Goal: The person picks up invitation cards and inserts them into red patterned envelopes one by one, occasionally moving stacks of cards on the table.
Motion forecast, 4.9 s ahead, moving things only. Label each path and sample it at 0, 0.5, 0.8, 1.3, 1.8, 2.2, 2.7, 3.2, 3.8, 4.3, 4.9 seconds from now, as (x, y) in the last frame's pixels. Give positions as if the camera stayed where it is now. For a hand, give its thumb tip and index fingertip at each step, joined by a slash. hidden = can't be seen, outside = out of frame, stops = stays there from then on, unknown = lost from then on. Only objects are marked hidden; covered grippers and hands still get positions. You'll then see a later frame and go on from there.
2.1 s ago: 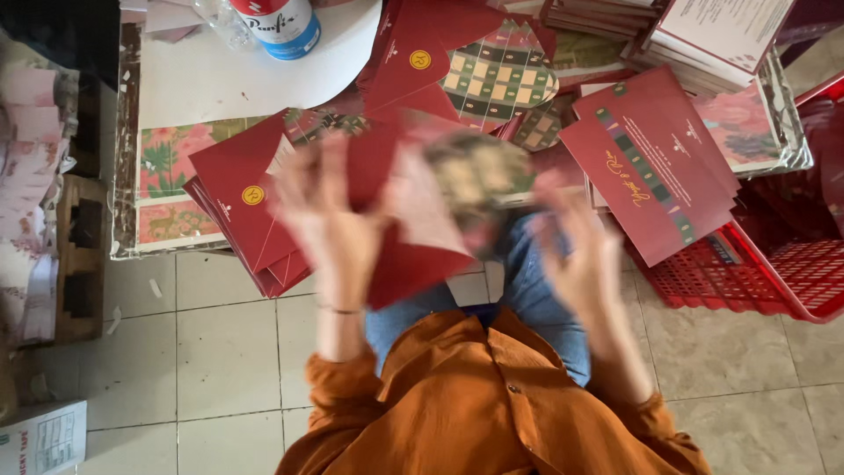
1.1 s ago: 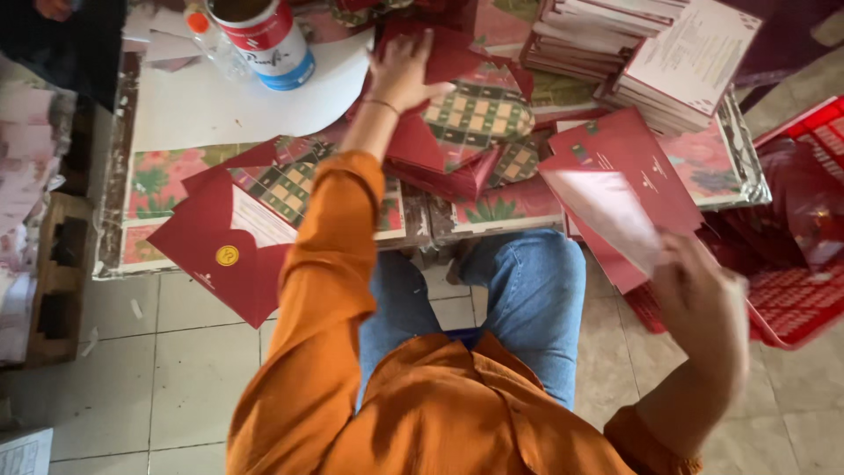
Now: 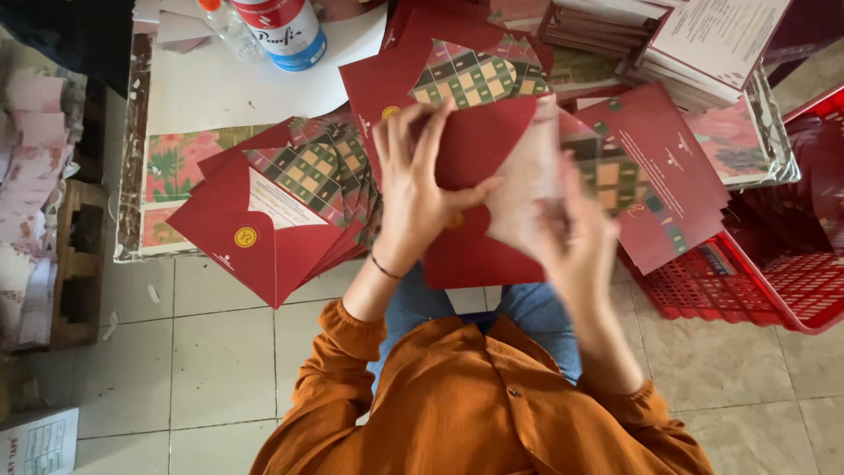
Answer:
red patterned envelope: (494, 191) (281, 177) (273, 204) (273, 204) (273, 204) (273, 204) hidden hidden hidden hidden hidden
red patterned envelope: (422, 86) (422, 86) (422, 86) (422, 111) (441, 200) (466, 225) (370, 205) (280, 201) stops
red patterned envelope: hidden hidden hidden hidden (448, 76) (448, 76) (448, 76) (448, 76) (438, 91) (454, 156) (442, 224)
invitation card: (530, 185) (297, 159) (288, 181) (288, 181) (288, 181) (288, 181) hidden hidden hidden hidden hidden
invitation card: (655, 172) (655, 172) (649, 148) (696, 152) (543, 198) (542, 218) (388, 191) (301, 182) stops
invitation card: hidden hidden hidden hidden (654, 161) (654, 161) (654, 161) (654, 161) (643, 164) (707, 136) (568, 215)
left hand: (505, 189)/(449, 107) (269, 154)/(179, 118) (397, 122)/(338, 64) (421, 74)/(371, 33) (459, 204)/(412, 140) (482, 222)/(439, 154) (388, 194)/(323, 134) (471, 80)/(441, 11) (476, 52)/(448, 13) (465, 135)/(425, 61) (478, 214)/(434, 147)
right hand: (541, 211)/(563, 168) (589, 200)/(640, 159) (602, 212)/(613, 183) (717, 202)/(812, 168) (575, 228)/(617, 187) (569, 249)/(605, 207) (566, 207)/(582, 177) (598, 205)/(635, 171) (618, 207)/(636, 171) (724, 200)/(837, 166) (592, 257)/(648, 220)

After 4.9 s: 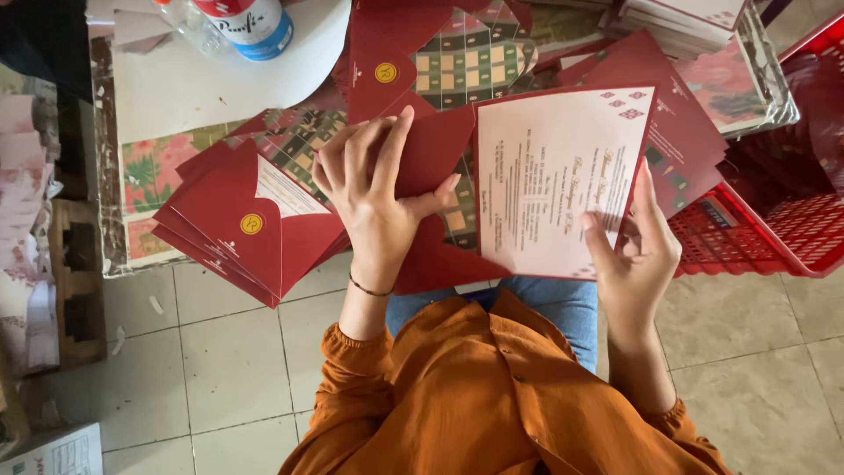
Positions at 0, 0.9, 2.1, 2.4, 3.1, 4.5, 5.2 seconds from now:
red patterned envelope: (429, 205) (338, 180) (267, 177) (267, 177) (267, 177) hidden hidden
red patterned envelope: (415, 63) (415, 63) (428, 55) (438, 109) (465, 198) (294, 188) (294, 188)
red patterned envelope: hidden hidden hidden hidden (419, 62) (419, 61) (475, 178)
invitation card: (561, 182) (350, 167) (282, 158) (282, 158) (282, 158) hidden hidden
invitation card: (670, 119) (670, 119) (654, 97) (711, 91) (532, 175) (306, 174) (306, 174)
invitation card: hidden hidden hidden hidden (645, 117) (760, 83) (574, 164)
left hand: (463, 190)/(409, 123) (311, 134)/(269, 105) outside (418, 90)/(347, 41) (477, 188)/(419, 124) (425, 8)/outside (511, 156)/(464, 86)
right hand: (588, 223)/(644, 178) (558, 178)/(561, 140) (631, 155)/(629, 139) (771, 147)/(809, 90) (555, 212)/(598, 158) (812, 128)/outside (609, 194)/(660, 150)

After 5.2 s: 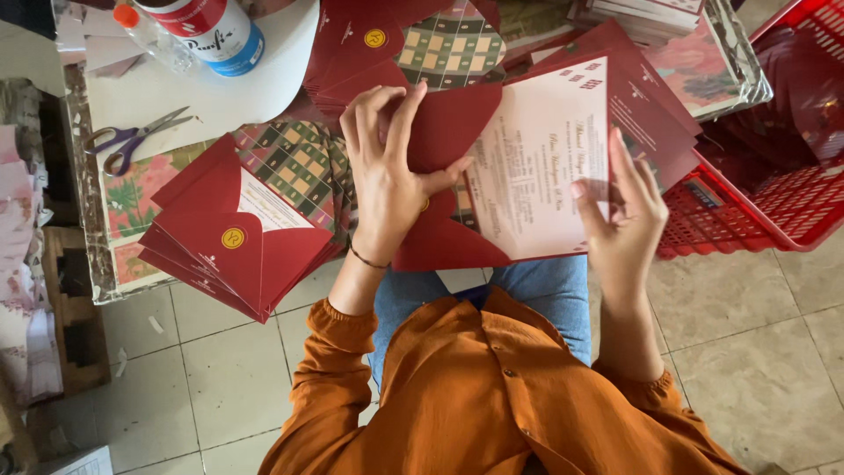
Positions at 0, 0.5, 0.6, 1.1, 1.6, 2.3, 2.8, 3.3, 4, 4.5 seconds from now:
red patterned envelope: (446, 182) (456, 186) (439, 194) (237, 223) (237, 223) (237, 223) (237, 223) (237, 223) hidden hidden
red patterned envelope: (396, 42) (396, 42) (396, 42) (396, 42) (405, 27) (436, 193) (423, 225) (404, 214) (244, 212) (244, 212)
red patterned envelope: hidden hidden hidden hidden hidden (380, 38) (380, 38) (380, 38) (380, 38) (426, 58)
invitation card: (543, 161) (479, 194) (462, 200) (251, 209) (251, 209) (251, 209) (251, 209) (251, 209) hidden hidden
invitation card: (640, 106) (640, 106) (640, 106) (640, 106) (609, 57) (588, 106) (507, 202) (419, 219) (259, 193) (259, 193)
invitation card: hidden hidden hidden hidden hidden hidden (593, 132) (593, 132) (598, 98) (618, 82)
left hand: (475, 159)/(421, 95) (470, 175)/(411, 119) (455, 178)/(396, 120) (239, 150)/(126, 105) (454, 6)/outside (443, 152)/(391, 98) (453, 191)/(397, 143) (418, 185)/(347, 139) (376, 81)/(345, 35) (439, 72)/(416, 71)
right hand: (578, 189)/(622, 143) (499, 238)/(492, 185) (471, 238)/(483, 186) (568, 166)/(595, 128) (582, 151)/(592, 129) (616, 154)/(682, 100) (548, 230)/(588, 178) (475, 246)/(465, 212) (571, 157)/(592, 129) (632, 136)/(619, 115)

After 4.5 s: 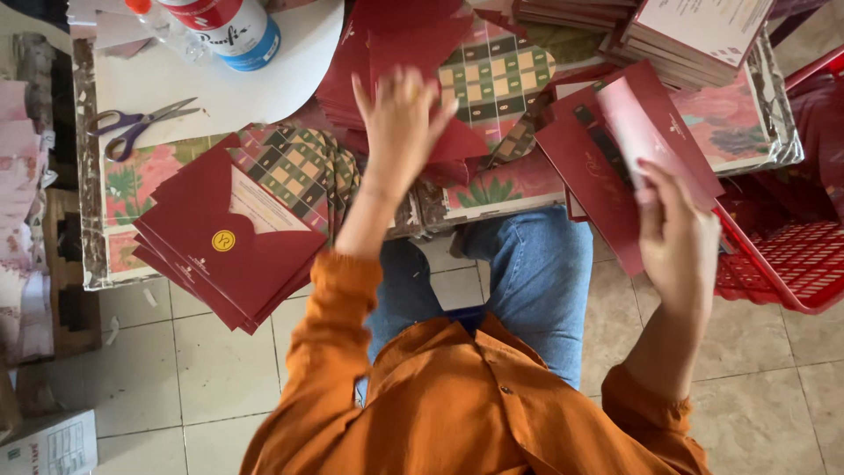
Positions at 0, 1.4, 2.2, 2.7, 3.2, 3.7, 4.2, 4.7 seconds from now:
red patterned envelope: (446, 86) (414, 239) (239, 224) (232, 244) stops
red patterned envelope: hidden (396, 76) (396, 76) (414, 52) (423, 138) (434, 252) (430, 266) (402, 229)
invitation card: (646, 145) (511, 227) (262, 215) (254, 222) stops
invitation card: (593, 172) (593, 172) (593, 172) (634, 162) (790, 175) (586, 277) (523, 276) (426, 245)
left hand: (458, 105)/(433, 98) (448, 221)/(402, 154) (236, 193)/(149, 156) (458, 41)/outside unknown
right hand: (652, 199)/(642, 174) (538, 261)/(583, 213) (575, 210)/(615, 171) (594, 203)/(616, 172) (789, 213)/outside (611, 273)/(688, 240) (553, 289)/(607, 245) (516, 264)/(519, 228)

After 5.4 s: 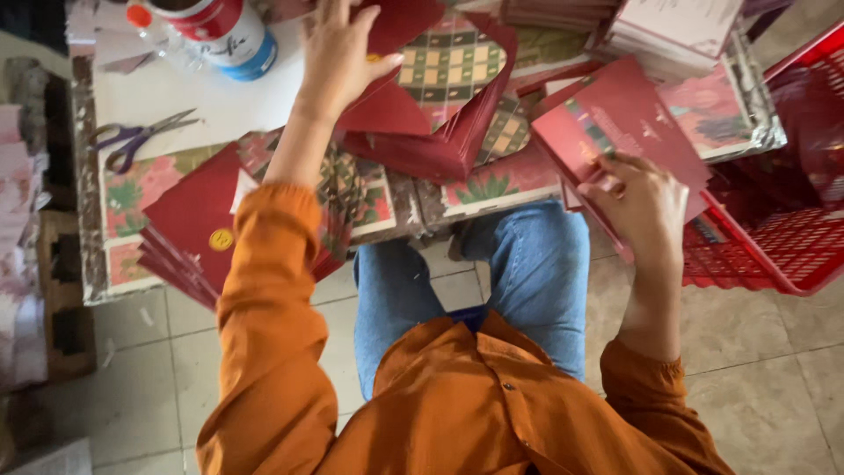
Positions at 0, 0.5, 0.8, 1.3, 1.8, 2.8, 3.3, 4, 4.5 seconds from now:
red patterned envelope: (406, 63) (398, 73) (437, 159) (447, 259) (458, 253) (253, 231) stops
red patterned envelope: hidden hidden hidden (407, 100) (407, 100) (417, 64) (427, 121) (446, 243) (453, 250)
invitation card: (613, 142) (731, 107) (692, 165) (547, 247) (480, 256) (273, 211) stops
invitation card: hidden (603, 146) (603, 146) (603, 146) (603, 146) (625, 136) (760, 125) (538, 237) (469, 257)
left hand: (410, 59)/(383, 0) (414, 28)/outside (460, 139)/(414, 67) (471, 244)/(420, 177) (459, 247)/(403, 193) (445, 47)/outside (442, 84)/(392, 32) (472, 224)/(420, 164) (455, 249)/(394, 196)
right hand: (584, 194)/(600, 167) (757, 176)/(770, 153) (697, 211)/(784, 169) (574, 262)/(623, 213) (506, 280)/(515, 232) (593, 191)/(610, 167) (804, 203)/outside (567, 257)/(617, 208) (481, 287)/(493, 240)

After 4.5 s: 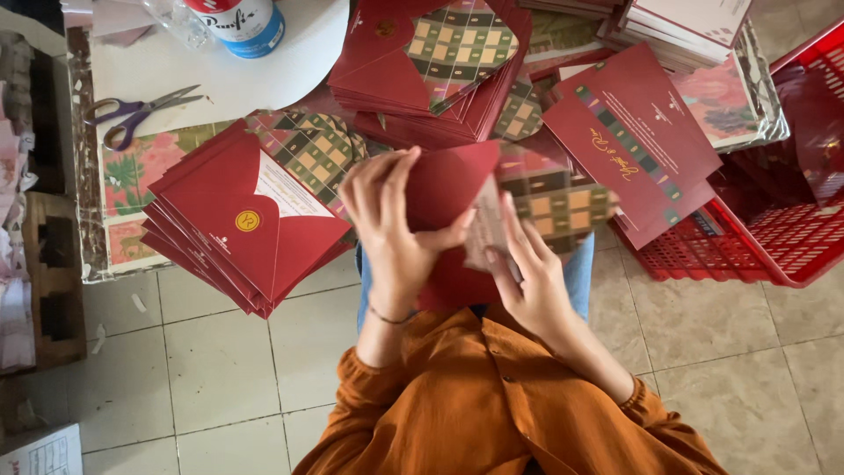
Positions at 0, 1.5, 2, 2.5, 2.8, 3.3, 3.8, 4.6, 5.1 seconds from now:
red patterned envelope: (468, 218) (240, 211) (240, 211) (240, 211) (240, 211) hidden hidden hidden hidden
red patterned envelope: (415, 46) (428, 54) (493, 163) (461, 205) (471, 217) (245, 198) (219, 207) stops
red patterned envelope: hidden hidden (350, 159) (350, 159) (350, 159) (350, 159) (399, 146) (435, 213) (431, 225)
invitation card: (485, 224) (258, 192) (258, 192) (258, 192) (258, 192) hidden hidden hidden hidden
invitation card: (630, 139) (658, 105) (682, 122) (595, 186) (546, 205) (251, 188) (237, 189) stops
invitation card: hidden (636, 138) (636, 138) (636, 138) (636, 138) (636, 138) (618, 130) (611, 144) (514, 215)
left hand: (472, 215)/(412, 160) (448, 14)/outside (509, 125)/(469, 58) (499, 174)/(452, 111) (508, 204)/(462, 135) (199, 164)/(138, 141) (392, 140)/(334, 87) (453, 190)/(397, 134) (461, 209)/(411, 152)
right hand: (493, 258)/(507, 210) (660, 162)/(664, 132) (708, 174)/(815, 128) (624, 222)/(694, 183) (562, 243)/(599, 195) (570, 181)/(603, 137) (586, 176)/(606, 148) (651, 163)/(727, 126) (552, 227)/(594, 178)

